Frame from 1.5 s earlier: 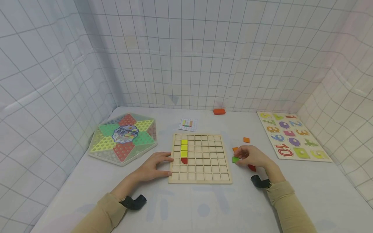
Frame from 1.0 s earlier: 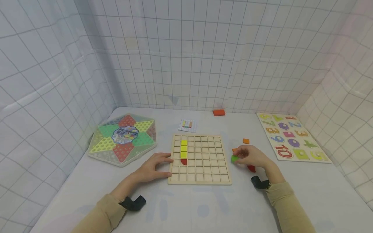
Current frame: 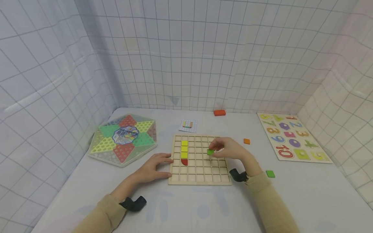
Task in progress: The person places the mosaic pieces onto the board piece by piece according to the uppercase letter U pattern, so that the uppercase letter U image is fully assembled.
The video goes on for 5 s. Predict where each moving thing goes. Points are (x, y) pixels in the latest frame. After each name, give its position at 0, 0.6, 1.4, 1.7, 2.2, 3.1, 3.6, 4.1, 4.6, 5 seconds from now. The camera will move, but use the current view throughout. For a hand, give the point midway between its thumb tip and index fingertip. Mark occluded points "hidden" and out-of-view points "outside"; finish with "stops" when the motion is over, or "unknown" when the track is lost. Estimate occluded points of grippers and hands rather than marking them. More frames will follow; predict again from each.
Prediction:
green square mosaic tile: (210, 152) (197, 153) (191, 157) (190, 158) (190, 159) stops
right hand: (204, 152) (191, 153) (184, 157) (184, 158) (184, 159) stops

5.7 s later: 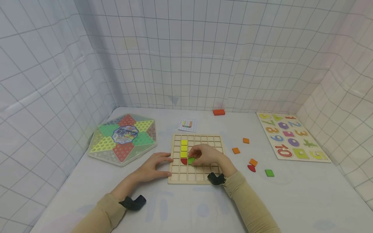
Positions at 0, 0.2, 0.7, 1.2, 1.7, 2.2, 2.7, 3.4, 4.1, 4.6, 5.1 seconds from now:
right hand: (184, 161) (184, 161) (184, 161) (184, 161) (187, 158) (199, 149) (221, 146) (240, 156) (248, 162) (250, 165) (256, 167)

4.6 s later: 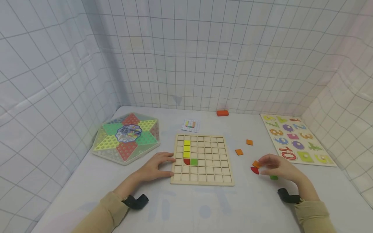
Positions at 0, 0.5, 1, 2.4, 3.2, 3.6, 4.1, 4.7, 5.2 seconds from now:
green square mosaic tile: (273, 177) (273, 177) (272, 174) (272, 174) (271, 172) (266, 168) (256, 158) (234, 149) (217, 149)
right hand: (254, 167) (259, 169) (262, 170) (262, 172) (263, 171) (260, 167) (249, 158) (227, 150) (211, 149)

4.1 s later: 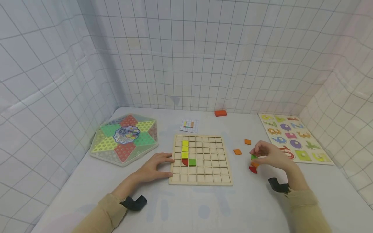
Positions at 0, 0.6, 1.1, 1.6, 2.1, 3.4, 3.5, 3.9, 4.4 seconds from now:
green square mosaic tile: (254, 157) (232, 149) (215, 149) (206, 152) (202, 155) (199, 160) stops
right hand: (248, 158) (226, 150) (209, 149) (199, 152) (194, 156) (191, 160) stops

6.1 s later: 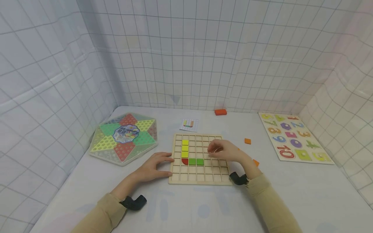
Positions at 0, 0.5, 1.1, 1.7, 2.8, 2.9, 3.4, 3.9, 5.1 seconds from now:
red quarter-circle mosaic tile: (253, 169) (253, 169) (253, 169) (253, 169) (253, 169) (253, 169) (253, 169) (252, 168) (247, 164)
right hand: (202, 153) (223, 149) (234, 154) (237, 158) (241, 163) (242, 163) (245, 164) (246, 166) (241, 163)

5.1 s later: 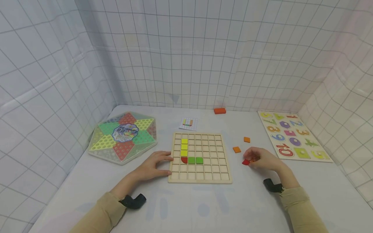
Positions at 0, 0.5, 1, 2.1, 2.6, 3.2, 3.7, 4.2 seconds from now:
red quarter-circle mosaic tile: (246, 162) (244, 162) (244, 162) (243, 163) (243, 162) (243, 162) (242, 161) (235, 153)
right hand: (240, 161) (236, 161) (235, 162) (237, 163) (237, 162) (237, 162) (236, 162) (228, 154)

